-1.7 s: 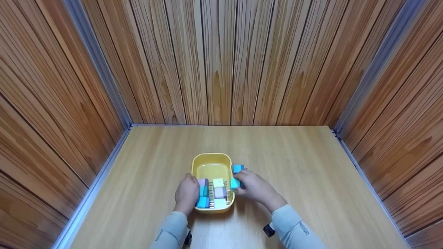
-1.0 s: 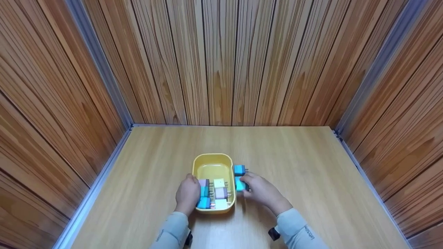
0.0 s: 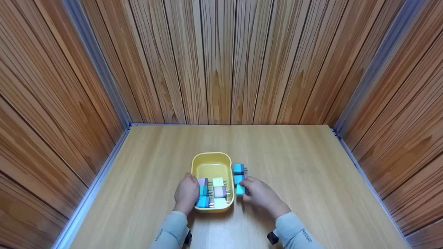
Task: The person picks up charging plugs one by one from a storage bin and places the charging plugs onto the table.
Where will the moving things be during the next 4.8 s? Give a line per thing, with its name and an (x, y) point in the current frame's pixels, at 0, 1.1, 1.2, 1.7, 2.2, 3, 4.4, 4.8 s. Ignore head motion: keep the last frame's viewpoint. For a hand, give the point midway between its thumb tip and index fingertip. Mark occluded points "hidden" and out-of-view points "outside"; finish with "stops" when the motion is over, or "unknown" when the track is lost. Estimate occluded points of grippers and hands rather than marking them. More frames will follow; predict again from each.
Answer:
right hand: (243, 189) (242, 193) (242, 192) (241, 193) (241, 193) (241, 191) (230, 183) (223, 185)

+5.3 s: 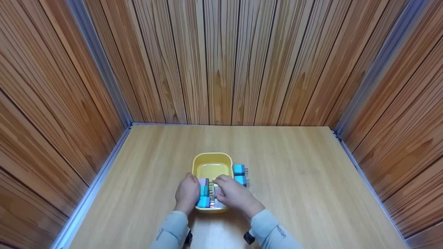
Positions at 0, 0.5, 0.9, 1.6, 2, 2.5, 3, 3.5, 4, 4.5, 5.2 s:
teal charging plug: (204, 190) (204, 190) (204, 190) (203, 190) (203, 190) (203, 191) (203, 191) (204, 188) (208, 187) (212, 185) (219, 179)
right hand: (216, 188) (209, 188) (207, 188) (205, 187) (205, 188) (204, 189) (204, 189) (207, 188) (212, 187) (217, 185) (224, 179)

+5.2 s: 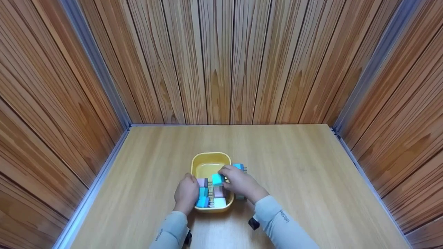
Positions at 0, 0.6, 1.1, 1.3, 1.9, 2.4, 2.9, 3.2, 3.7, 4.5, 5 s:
teal charging plug: (218, 179) (226, 174) (232, 171) (235, 170) (244, 168) (247, 167) (250, 167) stops
right hand: (222, 179) (230, 173) (237, 170) (240, 169) (249, 168) (253, 166) (256, 166) stops

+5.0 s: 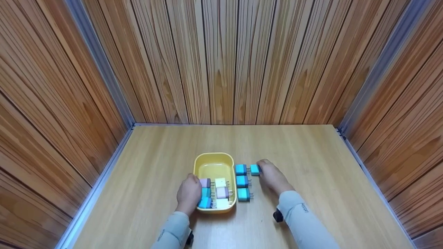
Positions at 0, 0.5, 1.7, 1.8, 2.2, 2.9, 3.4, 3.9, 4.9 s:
right hand: (261, 167) (258, 167) (215, 186) (214, 187) (208, 192) (204, 197) (204, 201) stops

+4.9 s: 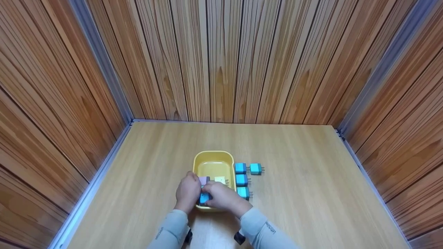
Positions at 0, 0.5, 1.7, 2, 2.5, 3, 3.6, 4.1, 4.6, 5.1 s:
blue charging plug: (205, 198) (210, 194) (222, 184) (228, 181) (235, 179) (244, 178) (252, 178) (256, 178) stops
right hand: (205, 198) (210, 193) (221, 185) (228, 182) (236, 179) (245, 177) (253, 177) (257, 178) stops

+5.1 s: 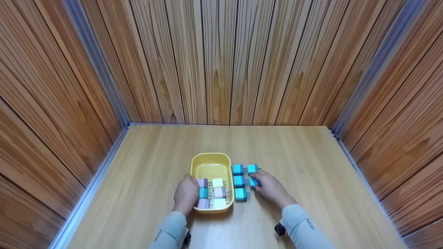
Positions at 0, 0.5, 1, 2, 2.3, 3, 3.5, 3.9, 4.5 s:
right hand: (254, 180) (254, 179) (254, 179) (252, 178) (251, 179) (243, 180) (236, 184) (230, 188) (223, 196)

